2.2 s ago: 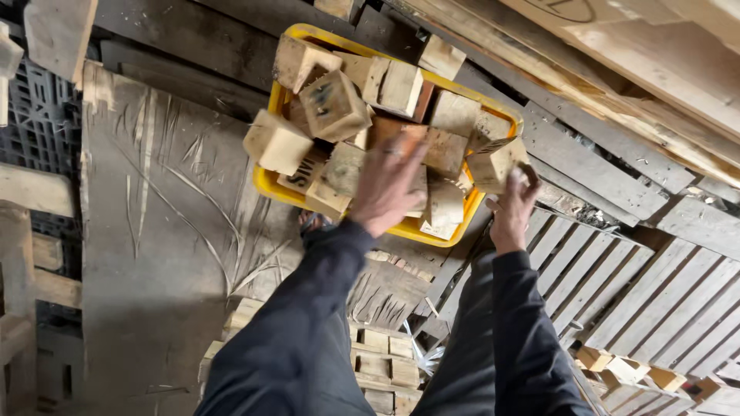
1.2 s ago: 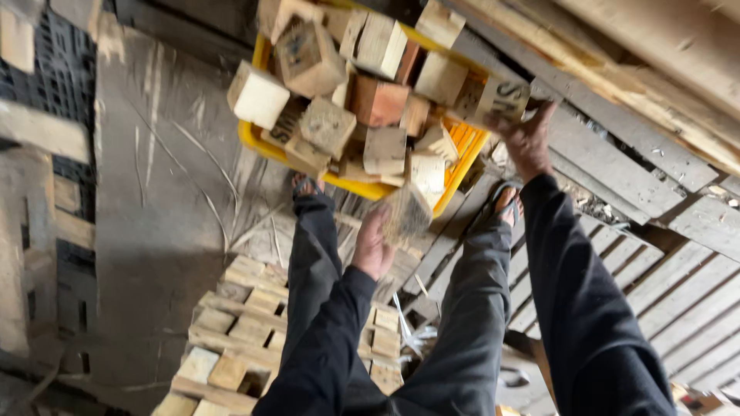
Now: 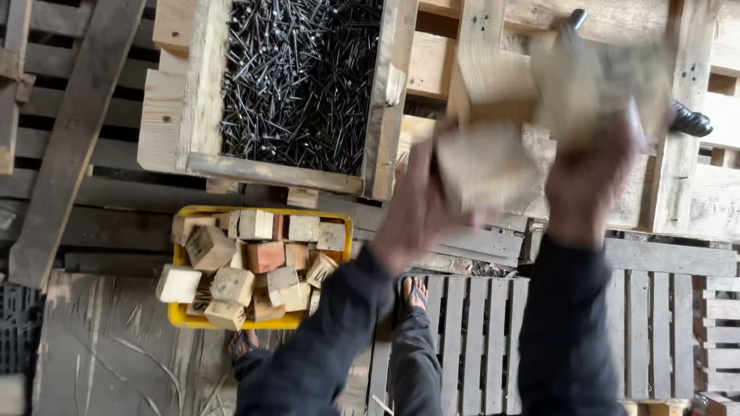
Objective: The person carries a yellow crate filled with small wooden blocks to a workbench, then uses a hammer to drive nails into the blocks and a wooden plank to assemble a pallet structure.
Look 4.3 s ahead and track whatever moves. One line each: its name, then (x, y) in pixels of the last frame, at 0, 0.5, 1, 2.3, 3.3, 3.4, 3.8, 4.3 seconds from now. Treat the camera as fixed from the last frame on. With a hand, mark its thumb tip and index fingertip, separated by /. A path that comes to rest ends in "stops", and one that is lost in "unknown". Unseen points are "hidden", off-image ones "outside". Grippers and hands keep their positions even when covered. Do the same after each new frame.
greenish wooden block with dark spot: (232, 285) (232, 285) (232, 285) (574, 35) hidden hidden hidden hidden
pale cream wooden block: (178, 284) (178, 284) (178, 284) (178, 284) (167, 281) (165, 289) (245, 318) (473, 264)
reddish wooden block: (266, 257) (266, 257) (266, 257) (266, 257) (257, 259) (265, 261) (327, 279) (569, 239)
left hand: (478, 224)/(446, 130) (390, 296)/(384, 270) (258, 316)/(216, 306) (609, 99)/(554, 14) (178, 282)/(133, 263) (175, 284)/(128, 273) (209, 328)/(233, 312) (482, 324)/(419, 237)
right hand: (616, 92)/(611, 108) (485, 223)/(468, 217) (234, 284)/(262, 257) (630, 79)/(589, 54) (203, 259)/(231, 231) (219, 262)/(239, 236) (321, 272)/(305, 273) (563, 283)/(549, 241)

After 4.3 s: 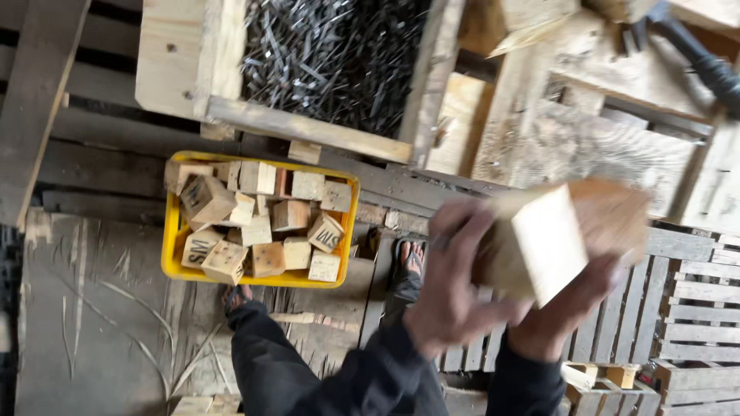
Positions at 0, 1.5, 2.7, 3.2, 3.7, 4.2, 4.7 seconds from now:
pale cream wooden block: (532, 245) hidden hidden hidden hidden hidden outside
reddish wooden block: (604, 222) hidden hidden hidden hidden hidden outside
light wooden block with nail holes: (225, 261) (212, 257) (638, 51) stops
orange-brown wooden block with dark marks: (268, 259) (257, 252) (673, 166) (597, 159) (597, 159) (597, 159) (592, 134)
left hand: (540, 307)/(487, 212) (229, 263)/(192, 248) (593, 108)/(565, 42) (526, 112)/(505, 67) (526, 111)/(510, 68) (543, 107)/(528, 42) (666, 129)/(572, 108)
right hand: (612, 270)/(593, 224) (231, 257)/(256, 227) (709, 185)/(696, 161) (606, 197)/(612, 180) (642, 183)/(672, 149) (653, 151)/(700, 118) (691, 136)/(729, 99)

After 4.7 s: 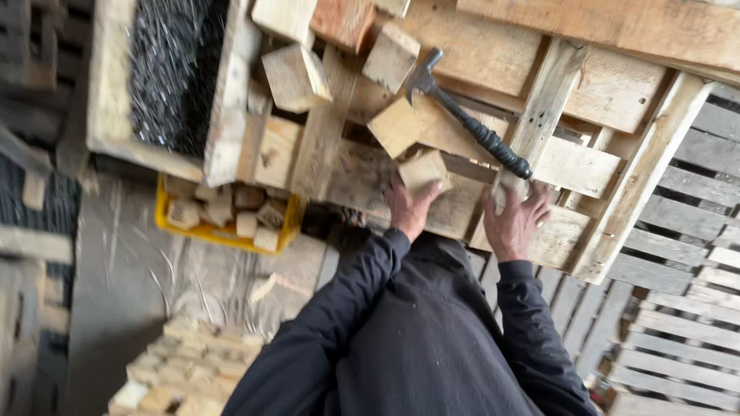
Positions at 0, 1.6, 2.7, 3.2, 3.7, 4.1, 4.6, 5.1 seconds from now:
claw hammer with black grip: (465, 119) (437, 254) (408, 234) (446, 214) (409, 219) (406, 225) (489, 222) (488, 208)
orange-brown wooden block with dark marks: (424, 172) (289, 189) (365, 176) (369, 174) (374, 170) (366, 175) (422, 175) (482, 87)
left hand: (446, 179)/(398, 152) (294, 191)/(261, 174) (385, 202)/(329, 159) (380, 198)/(328, 156) (382, 200)/(328, 155) (380, 201)/(328, 155) (443, 198)/(402, 167) (411, 128)/(366, 102)
right hand: (484, 185)/(509, 160) (433, 252)/(428, 269) (427, 255)/(444, 256) (448, 249)/(447, 249) (414, 250)/(425, 251) (405, 245)/(421, 251) (480, 247)/(480, 255) (482, 226)/(481, 240)

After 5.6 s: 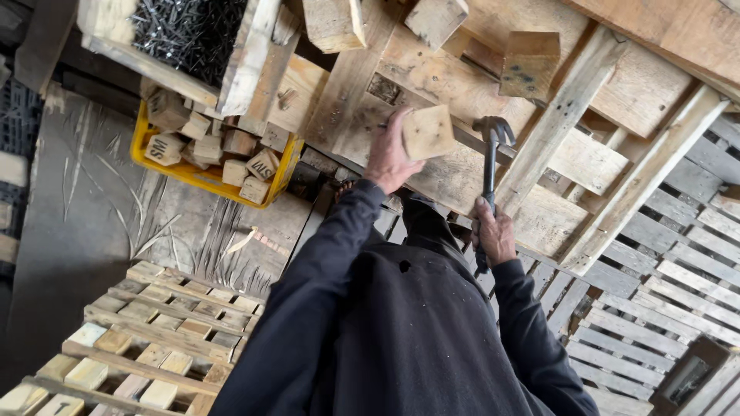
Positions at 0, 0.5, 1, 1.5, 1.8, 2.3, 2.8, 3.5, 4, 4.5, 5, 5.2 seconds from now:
claw hammer with black grip: (489, 183) (474, 199) (476, 202) (472, 199) (472, 196) (535, 262) (520, 244) (453, 185) (479, 177) (489, 191) (485, 179) (635, 321)
grayish wooden block with white end: (437, 17) (437, 17) (432, 51) (418, 129) stops
light wooden block with nail holes: (428, 132) (381, 165) stops
left hand: (433, 159)/(414, 91) (474, 35)/outside (447, 43)/(414, 19) (420, 163)/(424, 96) (419, 152)/(421, 79) (415, 157)/(409, 91) (417, 159)/(409, 95) (413, 156)/(408, 104) (412, 163)/(405, 100) stops
right hand: (476, 193)/(472, 212) (456, 209)/(455, 224) (455, 211)/(454, 227) (451, 211)/(451, 229) (456, 214)/(455, 224) (480, 246)/(478, 225) (465, 230)/(469, 223) (471, 220)/(477, 233) (485, 212)/(483, 221) (493, 223)/(485, 236) (484, 216)/(479, 226) (548, 302)/(526, 251)

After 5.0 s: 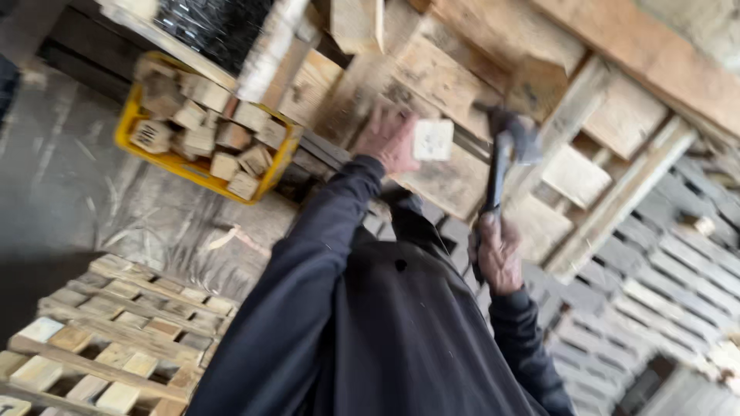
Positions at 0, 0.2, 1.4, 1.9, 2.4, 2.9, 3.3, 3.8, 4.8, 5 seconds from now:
claw hammer with black grip: (495, 185) (640, 308) (493, 164) (510, 159) stops
grayish wooden block with white end: (431, 140) (432, 140) (428, 142) (421, 140) (409, 164) (426, 183) (416, 175) (416, 171) (407, 161) (397, 165)
light wooden block with nail holes: (400, 167) (400, 167) (400, 167) (382, 153) (383, 152) (385, 153) (386, 155) (386, 155) (377, 150) (374, 150)
left hand: (424, 166)/(419, 105) (420, 171)/(418, 108) (423, 153)/(409, 79) (378, 175)/(383, 114) (377, 172)/(392, 112) (374, 162)/(389, 107) (373, 161)/(387, 110) (373, 171)/(388, 111) (364, 175)/(374, 114) (363, 168)/(373, 113)
right hand: (489, 220)/(482, 230) (555, 296)/(535, 249) (488, 193)/(500, 204) (414, 177)/(421, 107) (394, 185)/(407, 123) (425, 170)/(447, 150) (424, 148)/(428, 142) (422, 138)/(445, 121) (390, 185)/(405, 132) (379, 183)/(393, 133)

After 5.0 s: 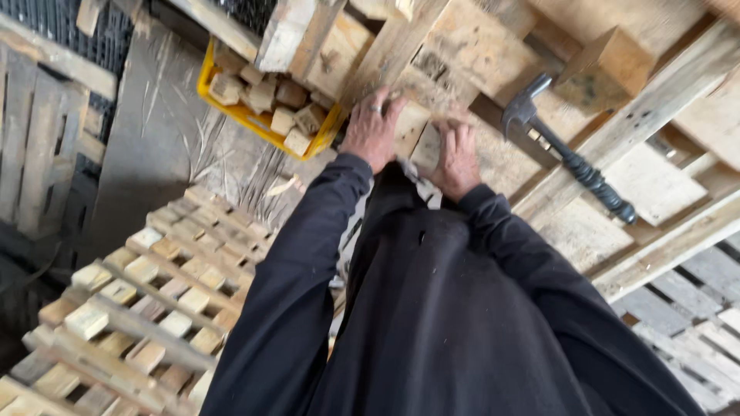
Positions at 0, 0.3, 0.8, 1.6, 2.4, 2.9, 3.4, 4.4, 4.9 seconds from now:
grayish wooden block with white end: (430, 147) (433, 147) (566, 145) (510, 219) (508, 214) (508, 214) (504, 215) (506, 199) (506, 199)
orange-brown wooden block with dark marks: (604, 72) (604, 72) (604, 72) (604, 72) (631, 80) (587, 279) (598, 277) (622, 270) (622, 270)
large weathered pale wooden block: (384, 8) (384, 8) (384, 8) (384, 8) (384, 8) (384, 8) (384, 8) outside hidden
left hand: (397, 145)/(411, 86) (399, 152)/(413, 91) (448, 178)/(456, 100) (431, 151)/(435, 117) (435, 142)/(438, 111) (479, 219)/(507, 174) (494, 251)/(542, 194) outside outside
right hand: (412, 163)/(433, 110) (415, 171)/(434, 115) (526, 157)/(595, 130) (496, 241)/(523, 202) (593, 107)/(661, 49) (578, 270)/(627, 280) (569, 257)/(644, 267) (544, 159)/(571, 137) (544, 156)/(573, 131)

